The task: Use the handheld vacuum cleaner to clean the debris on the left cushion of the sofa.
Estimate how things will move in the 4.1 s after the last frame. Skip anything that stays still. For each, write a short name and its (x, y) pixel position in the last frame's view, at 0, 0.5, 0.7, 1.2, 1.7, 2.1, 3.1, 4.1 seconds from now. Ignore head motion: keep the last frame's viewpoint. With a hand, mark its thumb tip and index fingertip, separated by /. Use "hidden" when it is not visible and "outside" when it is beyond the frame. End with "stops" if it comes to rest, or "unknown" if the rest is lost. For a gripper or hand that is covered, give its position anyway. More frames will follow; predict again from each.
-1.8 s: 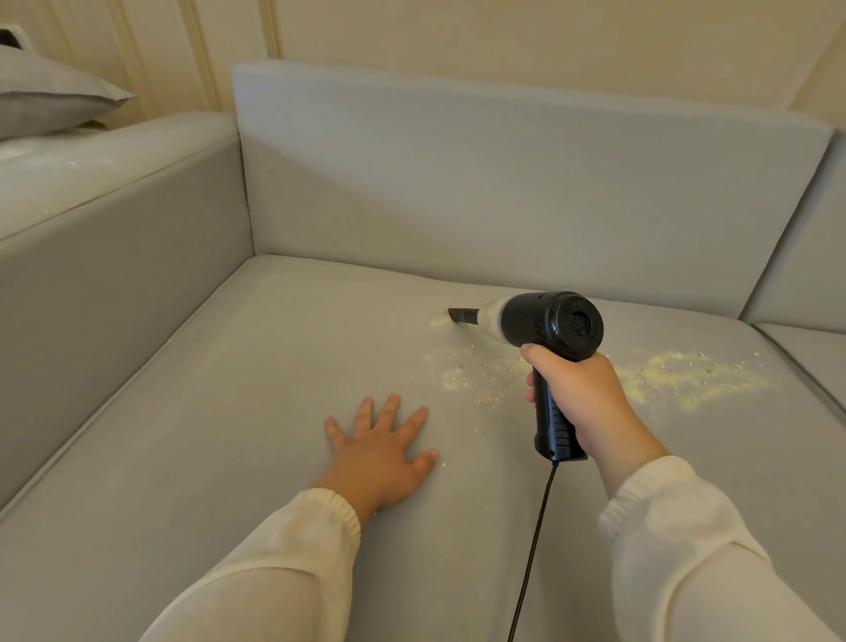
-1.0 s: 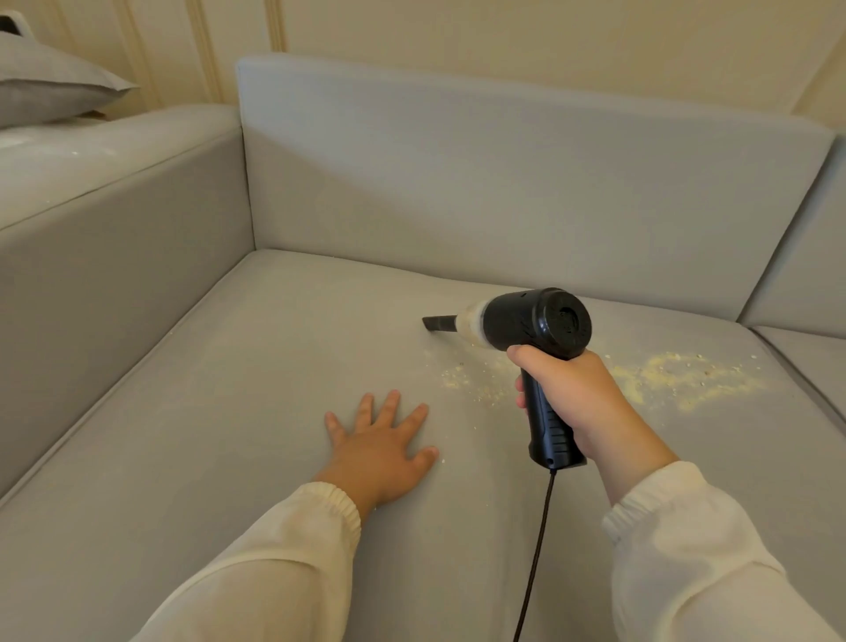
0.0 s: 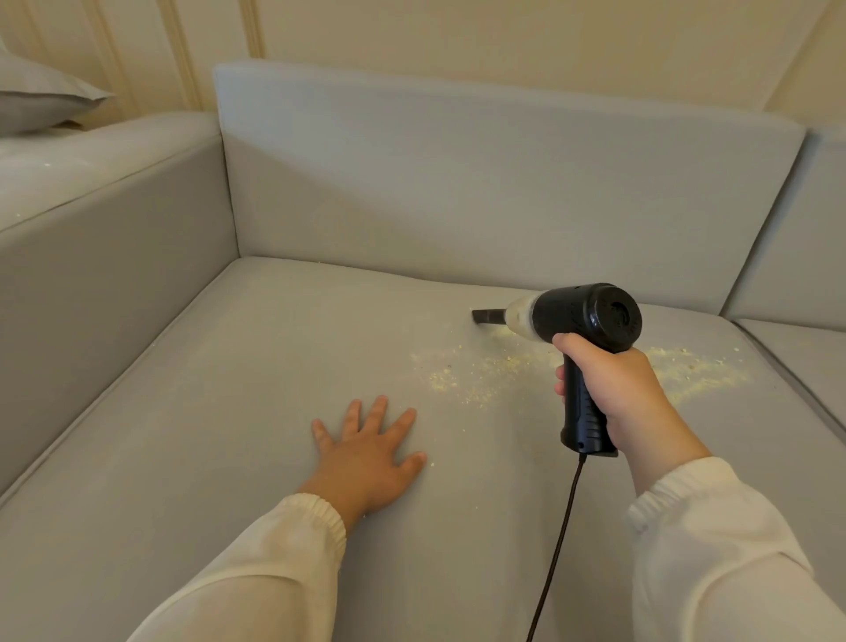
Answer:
black corded handheld vacuum cleaner: (575, 328) (549, 329) (551, 349) (571, 374) (534, 394) (571, 432) (467, 472) outside
left hand: (423, 449)/(411, 404) (423, 449)/(412, 405) (423, 447)/(412, 404) (423, 450)/(410, 405) (426, 456)/(413, 411) (430, 498)/(413, 444) (369, 585)/(363, 485) outside/(390, 557)
right hand: (554, 340)/(561, 344) (526, 339)/(530, 350) (531, 368)/(536, 386) (547, 397)/(552, 416) (514, 424)/(520, 440) (550, 461)/(553, 475) (448, 513)/(457, 529) outside

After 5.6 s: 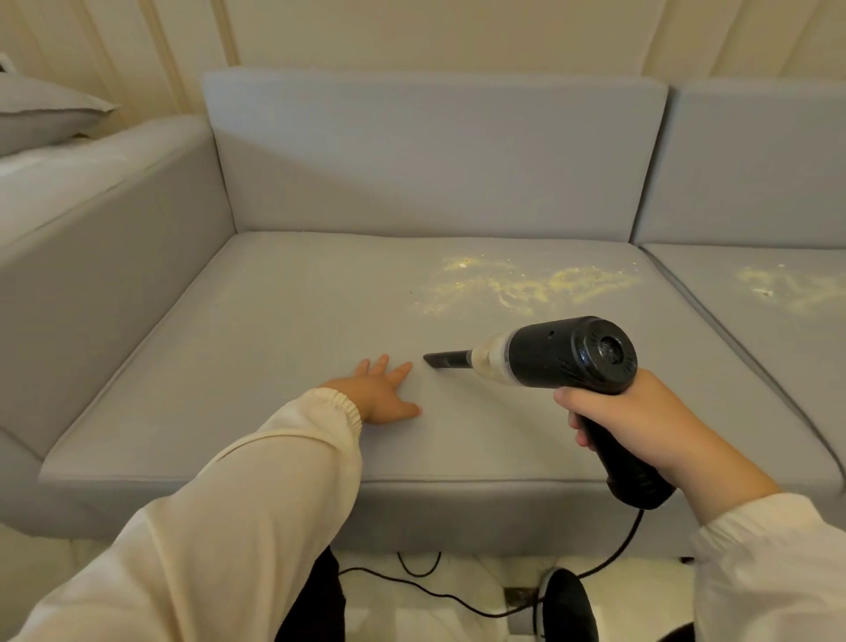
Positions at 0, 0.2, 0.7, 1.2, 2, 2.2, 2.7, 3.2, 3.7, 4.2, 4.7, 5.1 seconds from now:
black corded handheld vacuum cleaner: (566, 368) (572, 377) (533, 319) (504, 288) (536, 294) (510, 298) (482, 296) (536, 240) (551, 194) (520, 228) stops
left hand: (417, 407)/(405, 360) (428, 409)/(415, 360) (425, 387)/(414, 349) (423, 371)/(419, 339) (443, 371)/(437, 340) (439, 378)/(436, 344) (421, 382)/(415, 348) (451, 348)/(442, 321) stops
right hand: (556, 398)/(568, 415) (563, 410)/(575, 424) (520, 342)/(527, 355) (493, 309)/(497, 319) (521, 312)/(528, 324) (499, 323)/(510, 341) (467, 313)/(476, 326) (518, 243)/(525, 251) (530, 198)/(541, 206) (504, 233)/(512, 241) stops

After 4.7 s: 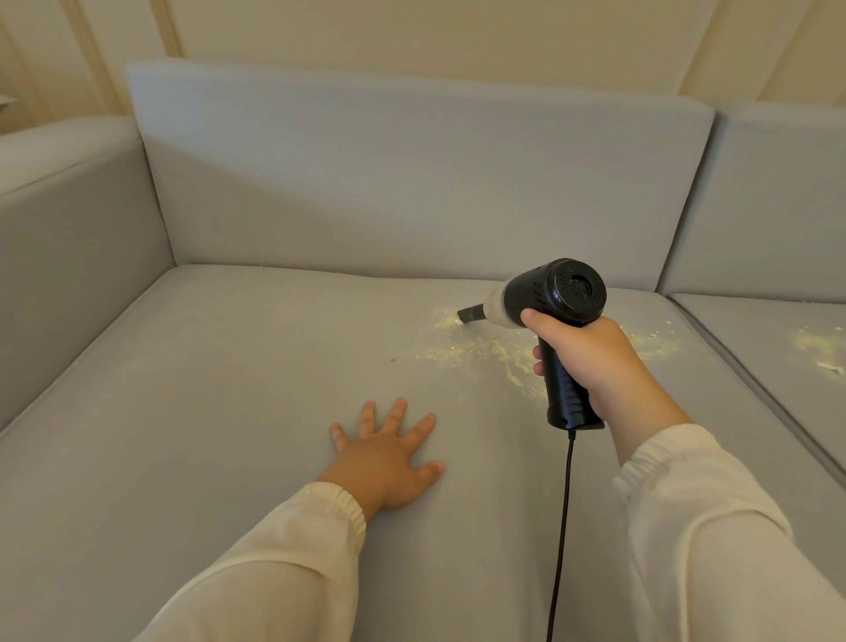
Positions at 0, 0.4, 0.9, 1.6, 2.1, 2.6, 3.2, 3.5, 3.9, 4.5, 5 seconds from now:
black corded handheld vacuum cleaner: (547, 304) (549, 307) (558, 303) (583, 297) (518, 305) (551, 330) (511, 346) (558, 351) (530, 355) (602, 365) (576, 364)
right hand: (524, 311)/(533, 319) (527, 313)/(535, 323) (532, 304)/(540, 319) (558, 297)/(567, 306) (494, 310)/(500, 331) (524, 338)/(532, 358) (488, 359)/(497, 380) (528, 358)/(537, 376) (506, 367)/(514, 386) (570, 365)/(582, 381) (549, 370)/(554, 386)

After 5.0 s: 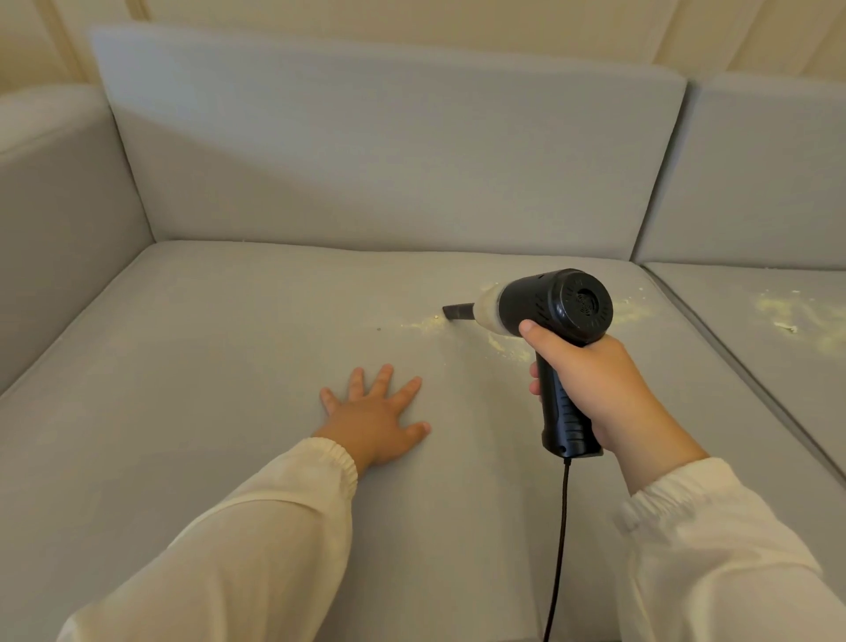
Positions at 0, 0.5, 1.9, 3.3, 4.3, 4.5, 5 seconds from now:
black corded handheld vacuum cleaner: (549, 319) (524, 326) (544, 325) (644, 358) (641, 381) (668, 376) (645, 383)
left hand: (428, 420)/(417, 375) (428, 420)/(417, 375) (429, 422)/(416, 376) (491, 438)/(479, 394) (495, 452)/(485, 406) (493, 444)/(482, 402) (495, 443)/(484, 402)
right hand: (523, 325)/(529, 341) (501, 336)/(507, 353) (518, 337)/(525, 357) (610, 367)/(616, 384) (610, 395)/(619, 413) (636, 386)/(643, 404) (619, 401)/(626, 416)

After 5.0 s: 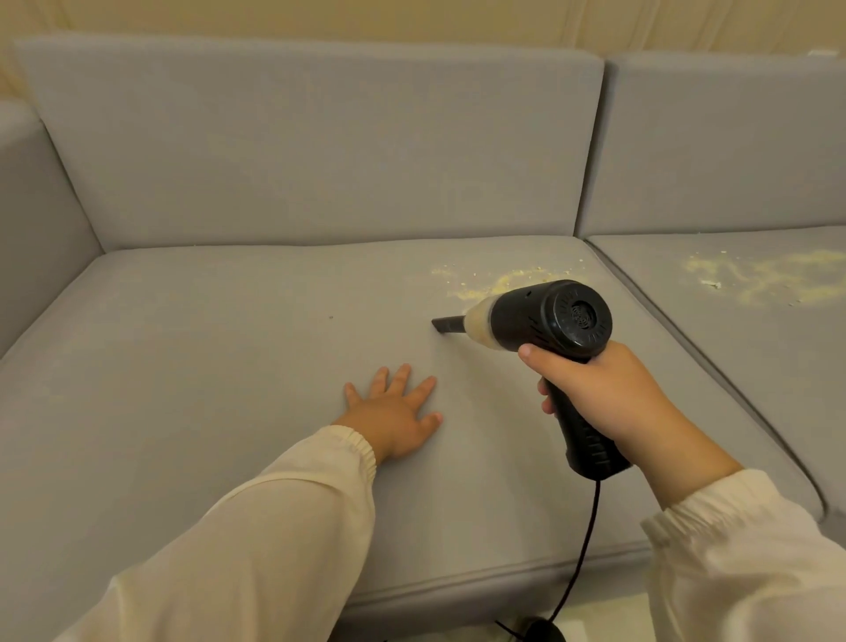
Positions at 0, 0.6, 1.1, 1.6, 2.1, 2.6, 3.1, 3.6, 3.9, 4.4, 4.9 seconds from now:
black corded handheld vacuum cleaner: (545, 332) (596, 330) (590, 329) (534, 237) (498, 252) (471, 259) (516, 255) (507, 256) (548, 259) (523, 266) (519, 271)
left hand: (439, 410)/(430, 374) (438, 411)/(431, 375) (451, 415)/(448, 378) (449, 388)/(439, 352) (449, 386)/(439, 353) stops
right hand: (523, 350)/(533, 364) (572, 349)/(580, 360) (567, 347)/(575, 355) (512, 244)/(521, 254) (479, 258)/(486, 268) (455, 269)/(463, 278) (496, 262)/(504, 271) (488, 266)/(495, 277) (527, 266)/(537, 274) (503, 275)/(511, 282) (503, 283)/(509, 290)

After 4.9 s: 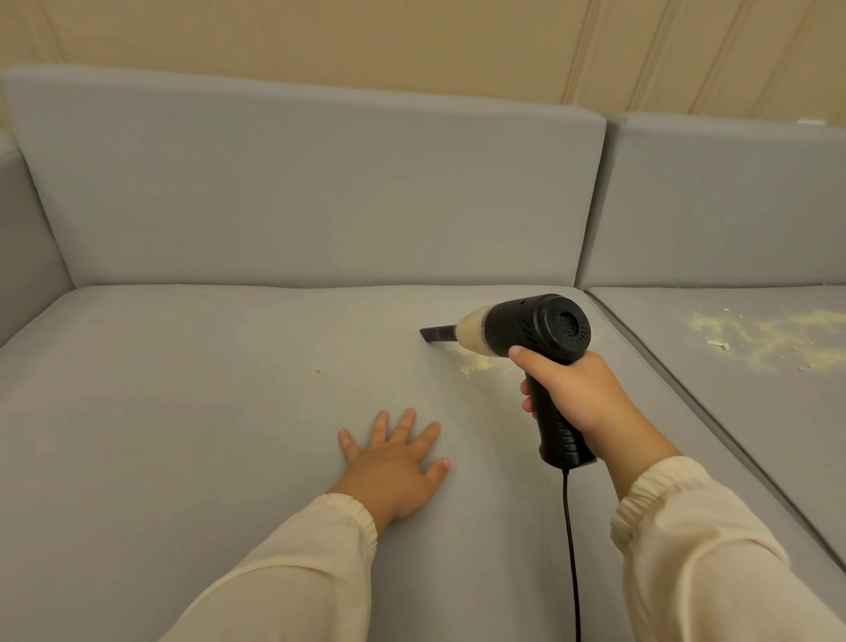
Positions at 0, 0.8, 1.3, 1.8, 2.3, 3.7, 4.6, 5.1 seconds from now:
black corded handheld vacuum cleaner: (531, 340) (561, 341) (551, 383) (595, 397) (588, 385) (583, 416) (627, 329) (609, 340)
left hand: (446, 455)/(436, 419) (446, 458)/(437, 418) (447, 458)/(438, 417) (443, 462)/(435, 420) (444, 463)/(436, 419) (493, 487)/(482, 442) (516, 479)/(509, 434) (516, 475)/(510, 434)
right hand: (514, 353)/(519, 359) (537, 351)/(545, 360) (528, 401)/(534, 406) (568, 416)/(578, 424) (564, 400)/(570, 407) (562, 435)/(568, 449) (605, 331)/(614, 338) (586, 345)/(592, 351)

